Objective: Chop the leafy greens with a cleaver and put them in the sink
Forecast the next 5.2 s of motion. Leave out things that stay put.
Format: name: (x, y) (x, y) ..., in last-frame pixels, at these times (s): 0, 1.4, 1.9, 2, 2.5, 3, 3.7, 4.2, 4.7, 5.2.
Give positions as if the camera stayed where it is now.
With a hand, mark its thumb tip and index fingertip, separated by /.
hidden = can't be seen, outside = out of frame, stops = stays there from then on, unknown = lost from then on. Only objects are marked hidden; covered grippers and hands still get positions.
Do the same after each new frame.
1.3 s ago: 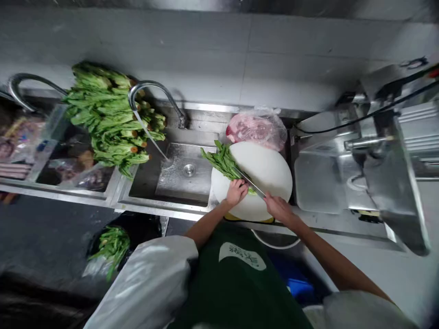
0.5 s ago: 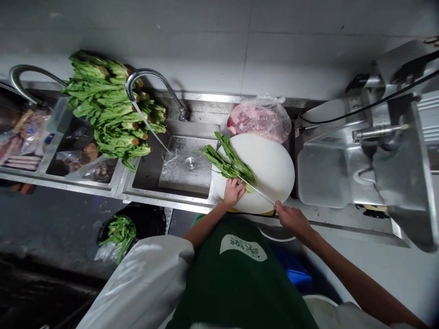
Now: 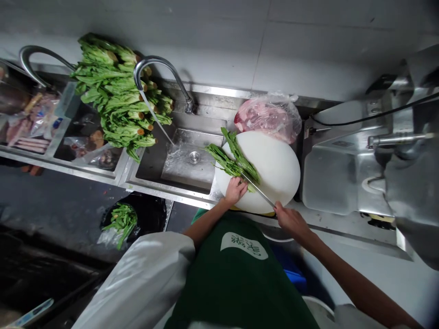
steel cleaver with black handle: (260, 191) (257, 193) (267, 200) (277, 198) (285, 184) (272, 173) (270, 175) (270, 180) (278, 199) (282, 202)
left hand: (247, 186)/(248, 184) (245, 186)/(247, 185) (243, 180)/(244, 179) (247, 174)/(249, 173) (261, 165)/(261, 164) (262, 169)/(263, 171) (261, 171)/(262, 171) (260, 171)/(261, 173) (230, 166)/(231, 167) (230, 171)/(233, 172)
right hand: (272, 207)/(273, 208) (270, 210)/(272, 212) (283, 220)/(283, 222) (291, 223)/(292, 223) (299, 209)/(301, 211) (286, 191)/(288, 193) (282, 191)/(283, 194) (279, 196)/(281, 198) (290, 225)/(291, 225) (289, 226)/(289, 229)

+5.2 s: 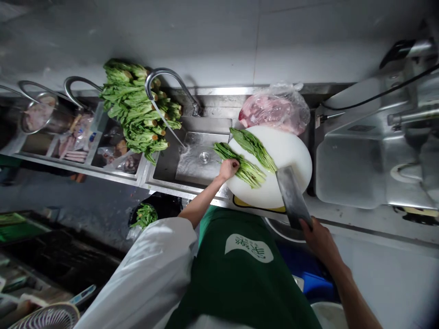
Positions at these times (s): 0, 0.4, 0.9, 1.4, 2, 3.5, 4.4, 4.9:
steel cleaver with black handle: (292, 195) (292, 188) (292, 171) (288, 170) stops
left hand: (237, 166)/(240, 167) (247, 175)/(249, 176) (246, 183)/(247, 182) (245, 183)/(247, 183) (246, 183)/(248, 183) (251, 171)/(251, 175) (243, 193)/(252, 191) (234, 174)/(237, 175)
right hand: (300, 219)/(301, 224) (297, 217)/(299, 219) (287, 194)/(294, 190) (249, 181)/(253, 181) (257, 185)/(259, 190) (267, 187)/(267, 193) (284, 184)/(284, 186) (237, 179)/(239, 178)

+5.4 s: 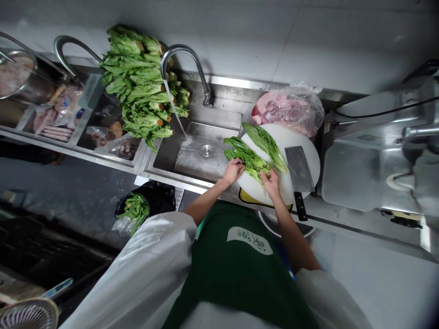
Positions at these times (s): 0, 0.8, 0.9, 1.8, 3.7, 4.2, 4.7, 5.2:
left hand: (244, 167)/(246, 169) (256, 169)/(258, 168) (262, 174)/(264, 173) (265, 169)/(264, 170) (262, 169)/(267, 168) (271, 170)/(276, 169) (274, 170)/(274, 168) (275, 165)/(274, 165)
right hand: (260, 171)/(262, 172) (290, 178)/(290, 179) unknown

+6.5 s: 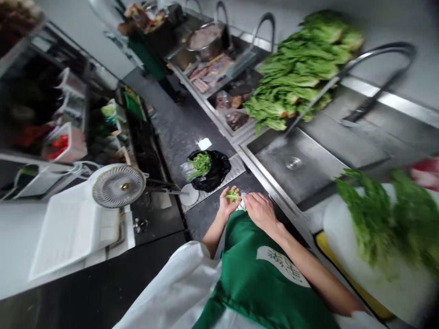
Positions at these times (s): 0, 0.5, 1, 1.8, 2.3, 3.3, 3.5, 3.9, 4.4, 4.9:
steel cleaver with black handle: outside outside outside outside outside (435, 282) (431, 280) outside (435, 290) (410, 248)
bunch of leafy greens: (390, 219) (390, 219) (390, 219) (425, 229) outside outside outside outside outside (438, 250)
handful of green leaf scraps: (233, 195) (182, 158) hidden hidden hidden hidden hidden hidden hidden hidden
left hand: (228, 187)/(233, 189) (186, 157)/(184, 154) (243, 169)/(245, 168) (377, 239)/(437, 244) (432, 273)/(430, 253) unknown
right hand: (242, 199)/(241, 201) (245, 199)/(247, 197) (283, 200)/(274, 198) (415, 306)/(402, 301) outside unknown

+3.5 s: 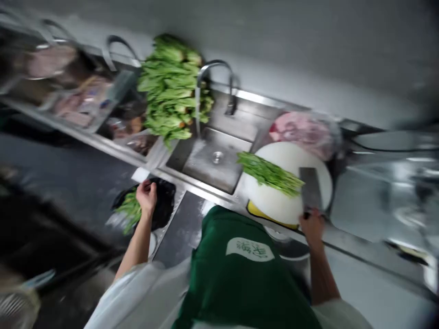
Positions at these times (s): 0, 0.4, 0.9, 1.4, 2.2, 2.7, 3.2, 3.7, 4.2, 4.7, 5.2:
steel cleaver with black handle: (311, 191) (317, 198) (313, 196) (296, 180) (284, 174) (267, 175) (283, 177) (262, 178) (265, 172) (279, 171) (328, 202)
bunch of leafy greens: (271, 174) (284, 174) (290, 182) (289, 181) (285, 181) (286, 181) (294, 183) (297, 184) (297, 184) (297, 184) (287, 183)
left hand: (158, 181)/(155, 179) (280, 191)/(291, 168) (287, 194)/(288, 171) (277, 189)/(278, 170) (267, 189)/(270, 167) (259, 186)/(263, 166) (269, 182)/(269, 168) (257, 182)/(255, 175) (244, 181)/(247, 177) unknown
right hand: (304, 215)/(313, 207) (317, 222)/(317, 218) (316, 221)/(309, 221) (300, 204)/(296, 205) (288, 196)/(284, 197) (270, 200)/(268, 197) (290, 197)/(287, 200) (269, 197)/(268, 199) (270, 189)/(271, 194) (277, 190)/(276, 198) (322, 225)/(317, 228)

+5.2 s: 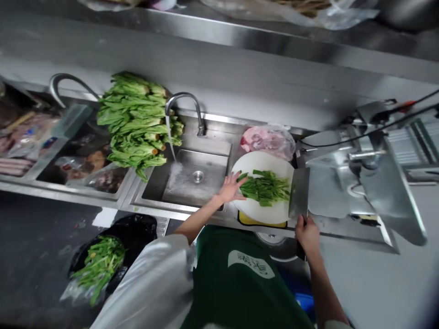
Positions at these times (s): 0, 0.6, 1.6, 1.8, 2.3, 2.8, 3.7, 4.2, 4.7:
steel cleaver with black handle: (299, 195) (311, 218) (290, 187) (301, 189) (305, 199) (302, 194) (302, 194) (301, 197) (300, 200)
left hand: (244, 196)/(246, 179) (233, 170)/(231, 158) (216, 176)/(216, 170) (254, 173)/(256, 174) (278, 173)/(271, 172) (278, 177)/(271, 174) (237, 174)/(230, 177) (151, 240)/(159, 245) (205, 197)/(206, 196)
right hand: (300, 216)/(298, 220) (309, 239)/(305, 242) (295, 207)/(293, 211) (303, 209)/(301, 213) (307, 218)/(303, 222) (305, 214)/(301, 218) (304, 213)/(302, 219) unknown

